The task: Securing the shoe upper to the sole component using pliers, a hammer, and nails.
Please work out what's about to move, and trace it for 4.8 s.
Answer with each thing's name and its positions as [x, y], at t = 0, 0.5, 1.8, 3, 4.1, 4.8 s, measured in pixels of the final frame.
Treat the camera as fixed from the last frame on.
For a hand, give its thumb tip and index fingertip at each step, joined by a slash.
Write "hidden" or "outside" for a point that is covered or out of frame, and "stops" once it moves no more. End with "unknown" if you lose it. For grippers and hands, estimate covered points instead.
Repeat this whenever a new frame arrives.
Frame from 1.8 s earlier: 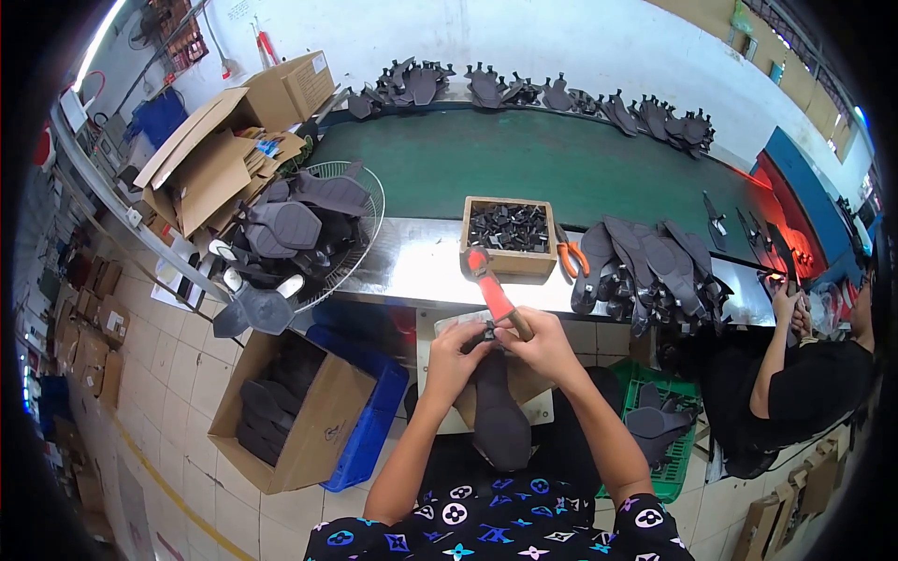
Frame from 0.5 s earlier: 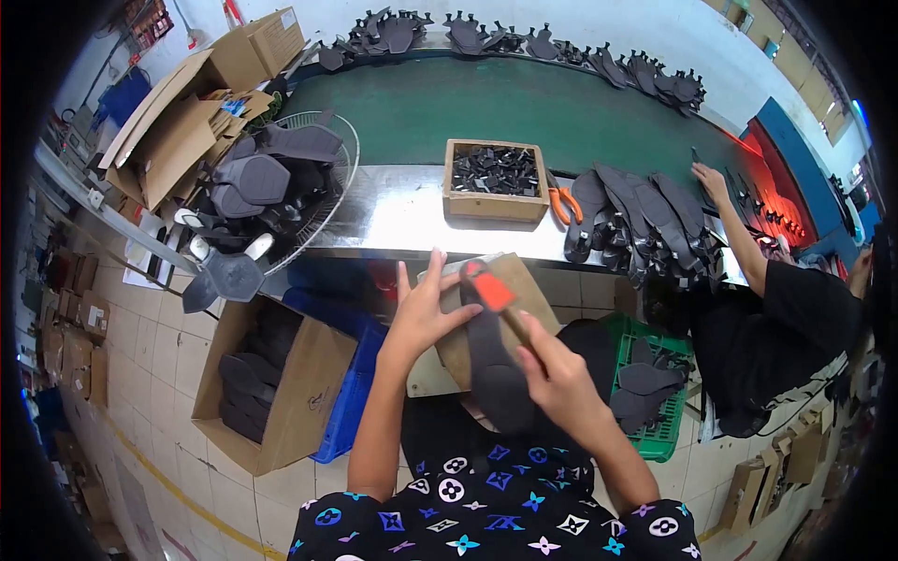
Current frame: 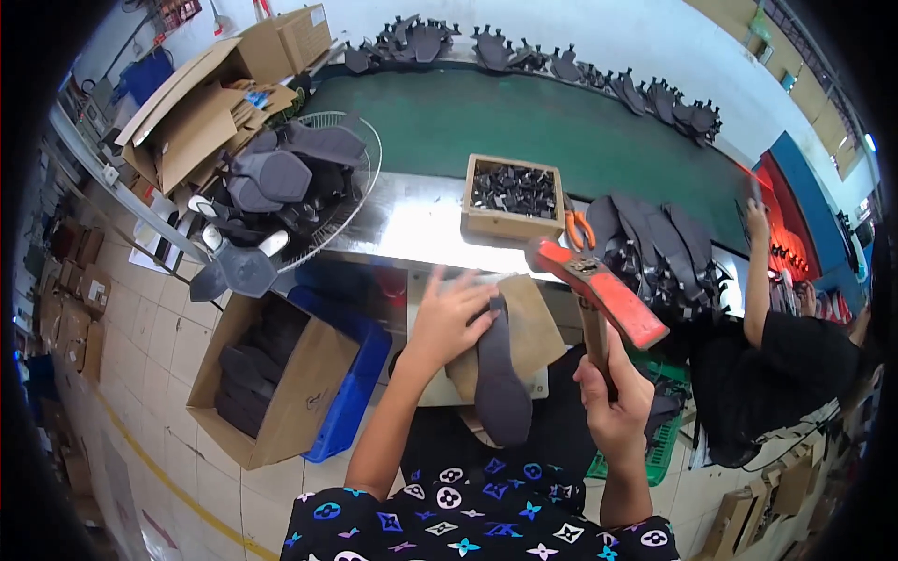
red-headed hammer with wooden handle: [592, 311] [504, 336] [504, 336] [504, 336] [504, 328] [673, 420]
dark grey heeled shoe sole: [500, 373] [525, 486] [549, 497] hidden hidden hidden
dark grey heeled shoe sole: hidden hidden hidden [675, 232] [441, 284] [542, 366]
left hand: [491, 327]/[492, 301] [536, 455]/[541, 450] [559, 451]/[566, 455] [432, 255]/[364, 186] [423, 268]/[431, 271] [480, 266]/[457, 224]
right hand: [583, 363]/[594, 323] [538, 392]/[527, 367] [557, 445]/[542, 442] [626, 201]/[626, 213] [505, 357]/[537, 320] [627, 418]/[618, 415]

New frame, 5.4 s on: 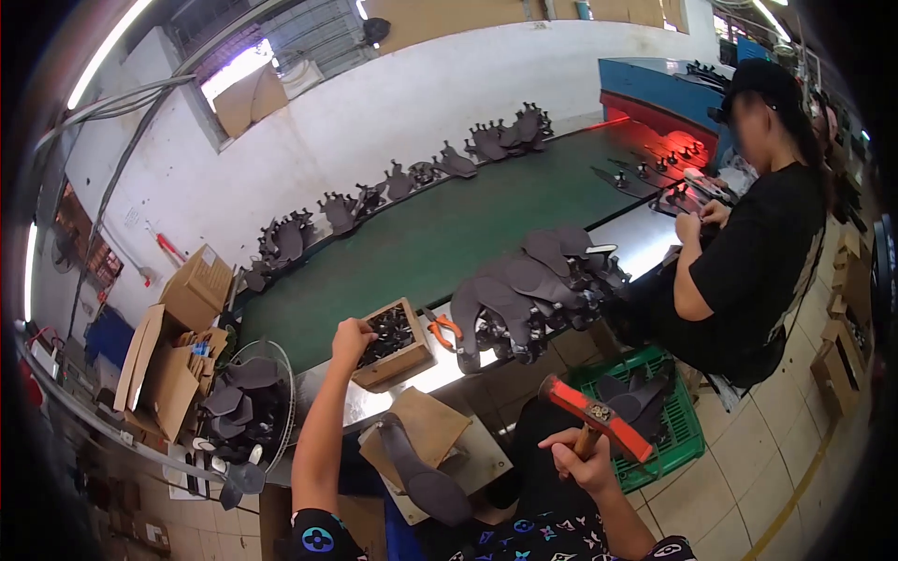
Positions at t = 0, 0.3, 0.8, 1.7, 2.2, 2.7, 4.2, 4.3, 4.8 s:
red-headed hammer with wooden handle: [591, 429] [574, 407] [483, 409] [407, 392] [388, 419] [394, 418] [397, 419] [411, 441] [423, 448]
dark grey heeled shoe sole: [418, 474] [418, 474] [418, 474] [428, 473] [442, 476] [438, 479] [455, 530] [450, 548] outside
small black heel tip with pin: hidden [377, 336] [434, 450] [396, 421] hidden hidden hidden hidden hidden
left hand: [373, 337]/[369, 333] [370, 336]/[372, 337] [423, 455]/[420, 449] [403, 425]/[394, 415] [404, 433]/[394, 424] [404, 434]/[396, 419] [425, 486]/[427, 480] [433, 515]/[433, 520] outside
right hand: [554, 449]/[544, 445] [530, 431]/[521, 411] [438, 457]/[430, 439] [411, 425]/[410, 414] [405, 429]/[396, 419] [408, 431]/[405, 422] [441, 438]/[412, 415] [443, 448]/[414, 433] outside/[464, 551]

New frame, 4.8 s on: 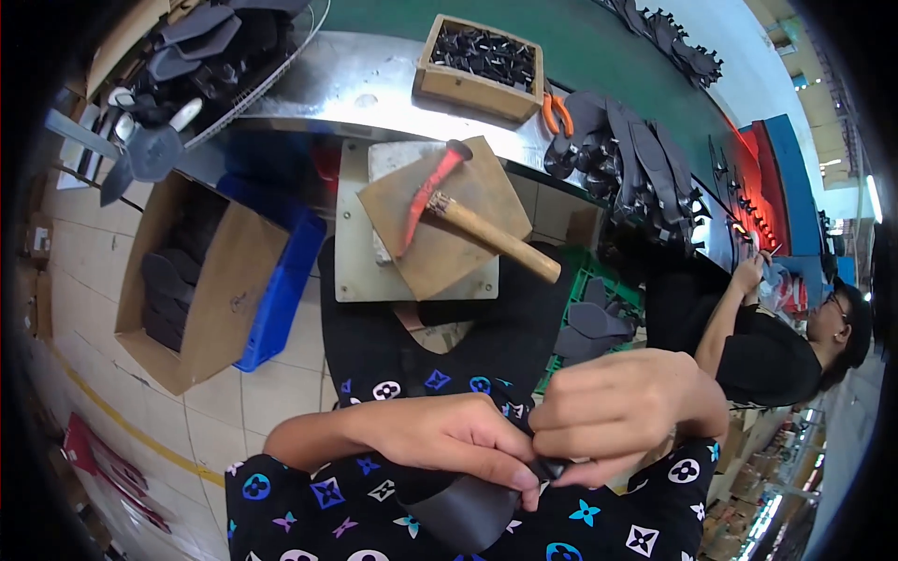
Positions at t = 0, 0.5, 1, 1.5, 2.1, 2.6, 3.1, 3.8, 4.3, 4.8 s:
dark grey heeled shoe sole: [474, 508] [458, 507] [443, 506] [430, 504] [465, 511] [488, 466] [467, 461] [167, 37] hidden hidden
dark grey heeled shoe sole: hidden hidden hidden hidden hidden hidden hidden hidden [761, 134] [653, 150]
left hand: [528, 478]/[535, 495] [574, 477]/[553, 460] [558, 443]/[546, 434] [502, 478]/[476, 471] [537, 493]/[499, 496] [516, 412]/[517, 416] [506, 407]/[517, 411] [135, 60]/[103, 74] [501, 147]/[480, 29] [492, 172]/[492, 81]
right hand: [558, 471]/[543, 444] [591, 470]/[569, 448] [585, 420]/[560, 414] [531, 478]/[510, 439] [552, 485]/[546, 455] [563, 373]/[508, 338] [547, 373]/[494, 383] [689, 210]/[693, 211] [613, 65]/[598, 70] [526, 160]/[507, 151]

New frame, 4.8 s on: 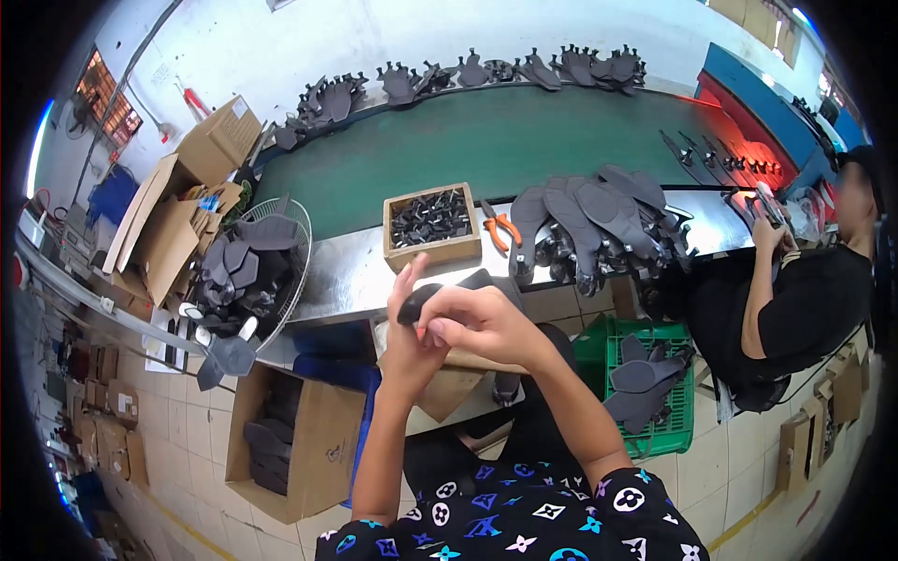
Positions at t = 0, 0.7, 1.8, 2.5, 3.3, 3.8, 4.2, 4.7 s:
red-headed hammer with wooden handle: [470, 360] [532, 338] [469, 340] [618, 415] [620, 410] [501, 384] [463, 375] [491, 309]
dark grey heeled shoe sole: [470, 290] [408, 395] [358, 360] [440, 377] stops
dark grey heeled shoe sole: hidden hidden hidden hidden [496, 273] [467, 393] [473, 396] [480, 394]
left hand: [450, 324]/[412, 271] [373, 355]/[365, 331] [336, 324]/[361, 317] [483, 294]/[462, 251] [401, 234]/[409, 229] [432, 355]/[417, 333] [447, 372]/[418, 329] [448, 374]/[422, 330]
right hand: [443, 319]/[433, 317] [535, 383]/[541, 362] [471, 388]/[504, 347] [575, 425]/[574, 435] [582, 422]/[586, 418] [503, 416]/[505, 392] [489, 409]/[484, 395] [503, 368]/[513, 367]

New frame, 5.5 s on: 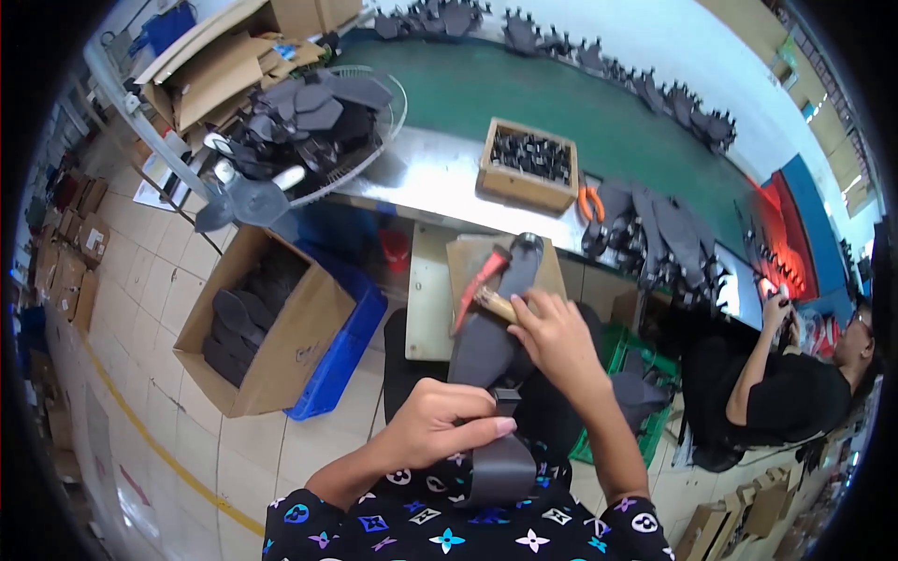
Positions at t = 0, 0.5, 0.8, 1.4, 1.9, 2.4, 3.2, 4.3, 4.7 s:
red-headed hammer with wooden handle: [498, 303] [508, 318] stops
dark grey heeled shoe sole: [501, 460] [508, 535] [509, 545] [523, 532] [505, 524] [503, 521] [472, 518] outside outside
left hand: [503, 423]/[484, 425] [541, 507]/[544, 503] [547, 524]/[538, 529] [555, 502]/[538, 511] [556, 511]/[532, 522] [556, 512]/[523, 520] [537, 486]/[502, 475] [502, 546]/[480, 530] [502, 546]/[483, 528]
right hand: [517, 328]/[519, 301] [562, 503]/[545, 475] [572, 517]/[565, 488] [577, 499]/[553, 475] [581, 513]/[581, 489] [583, 513]/[590, 492] [564, 493]/[571, 464] [541, 542]/[553, 520] [544, 539]/[555, 515]

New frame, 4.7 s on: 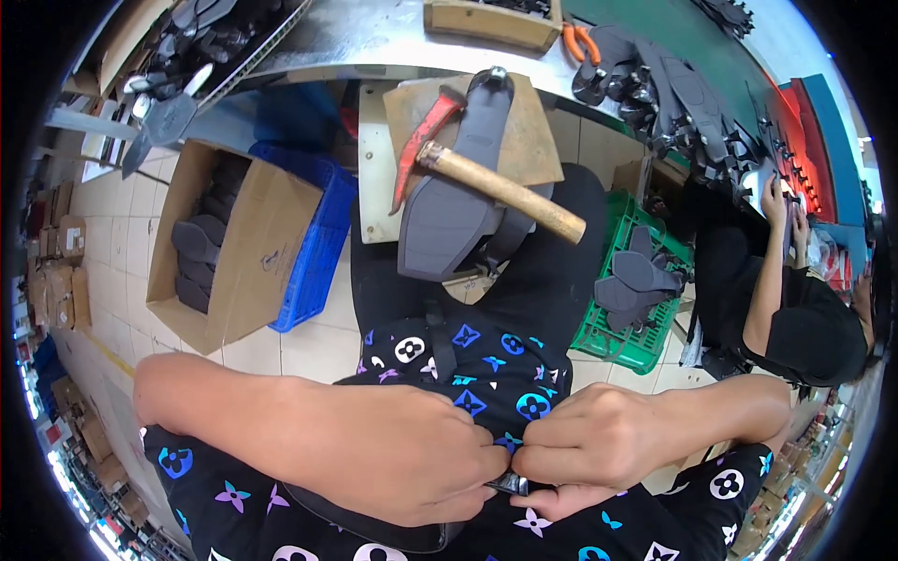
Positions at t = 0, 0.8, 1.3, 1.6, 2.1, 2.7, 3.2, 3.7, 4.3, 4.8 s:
orange-handled pliers: [578, 39] [578, 39] [556, 41] [608, 39] [657, 298] [667, 440] [588, 370] [590, 366] [582, 381] [572, 408]
dark grey heeled shoe sole: [407, 533] [383, 451] [390, 389] [411, 422] [447, 414] [486, 419] [495, 428] [503, 421] [472, 419] [471, 442]
left hand: [470, 507]/[448, 477] [462, 382]/[431, 357] [448, 342]/[421, 321] [457, 337]/[425, 311] [492, 353]/[465, 336] [543, 349]/[528, 387] [546, 367]/[524, 396] [547, 359]/[525, 383] [524, 367]/[522, 395] [498, 404]/[501, 423]
right hand: [523, 502]/[539, 470] [564, 272]/[563, 237] [545, 50]/[571, 50] [620, 19]/[609, 32] [640, 301]/[647, 300] [650, 462]/[637, 462] [575, 413]/[573, 384] [572, 412]/[583, 384] [572, 417]/[562, 382] [577, 437]/[546, 415]

